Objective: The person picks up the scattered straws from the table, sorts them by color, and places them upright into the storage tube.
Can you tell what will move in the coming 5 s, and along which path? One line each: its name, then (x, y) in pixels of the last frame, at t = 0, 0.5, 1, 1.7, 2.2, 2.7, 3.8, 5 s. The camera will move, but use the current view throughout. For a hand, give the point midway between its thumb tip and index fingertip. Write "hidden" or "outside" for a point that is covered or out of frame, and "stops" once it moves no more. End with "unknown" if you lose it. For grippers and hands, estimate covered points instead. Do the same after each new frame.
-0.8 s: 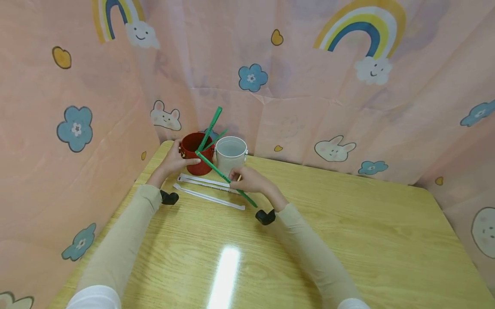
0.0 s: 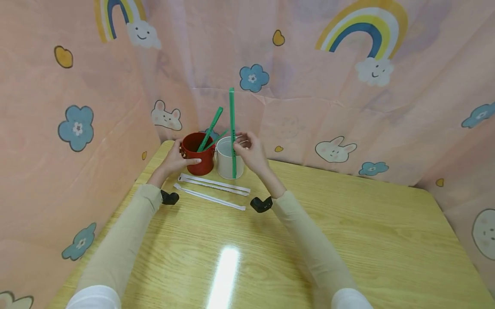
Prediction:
green wrapped straw: (233, 134) (240, 119) (232, 125) (223, 127) (213, 137) (209, 134) (214, 129) (214, 129)
left hand: (202, 149) (202, 149) (202, 149) (202, 149) (202, 149) (202, 149) (194, 152) (223, 194)
right hand: (242, 140) (245, 125) (238, 129) (229, 131) (228, 131) (223, 133) (242, 145) (243, 152)

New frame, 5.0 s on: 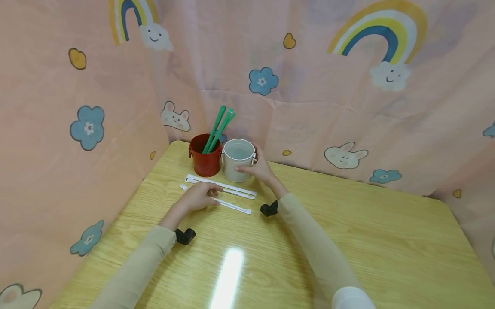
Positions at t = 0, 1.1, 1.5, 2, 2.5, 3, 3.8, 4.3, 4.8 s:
white wrapped straw: (216, 200) (214, 200) (213, 191) (218, 172) (221, 148) (223, 128) (235, 130) (243, 142) (250, 150)
left hand: (229, 197) (224, 200) (223, 190) (225, 174) (228, 151) (230, 130) (242, 129) (251, 140) (255, 146)

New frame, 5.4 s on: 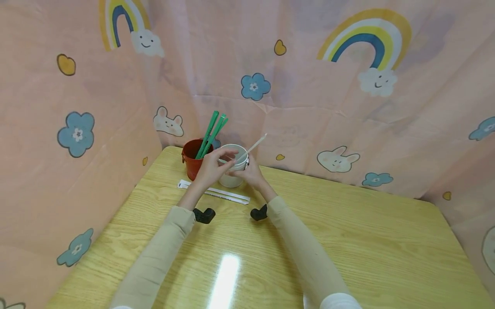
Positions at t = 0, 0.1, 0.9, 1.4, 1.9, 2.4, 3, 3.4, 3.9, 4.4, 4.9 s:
white wrapped straw with print: (213, 194) (213, 194) (213, 194) (213, 194) (211, 198) (210, 202) (208, 198) (210, 185) (214, 159) (211, 136) (221, 131)
left hand: (244, 157) (243, 160) (231, 190) (225, 193) (225, 197) (224, 201) (219, 198) (220, 184) (224, 161) (220, 136) (228, 129)

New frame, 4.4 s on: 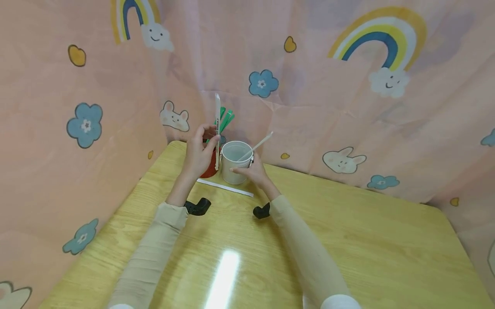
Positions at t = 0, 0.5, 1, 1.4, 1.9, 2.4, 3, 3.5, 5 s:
white wrapped straw with print: (217, 132) (227, 127) (236, 142) (243, 149) (250, 154) (252, 150) stops
white wrapped straw: (219, 185) (219, 185) (219, 185) (219, 185) (219, 185) (219, 185) (219, 185) (219, 185) (211, 196)
left hand: (226, 132) (234, 125) (245, 138) (251, 149) (251, 151) (241, 153) (233, 172) (229, 183) (222, 197)

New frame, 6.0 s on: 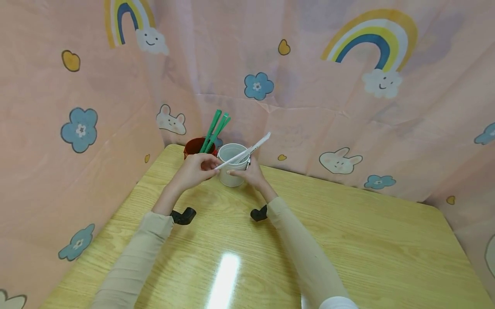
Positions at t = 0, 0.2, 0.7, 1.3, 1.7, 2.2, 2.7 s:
white wrapped straw: (217, 168) (221, 159) (228, 136) (237, 137) (244, 148) (248, 154) (250, 151)
left hand: (228, 168) (230, 160) (236, 137) (246, 134) (253, 147) (253, 153) (256, 158)

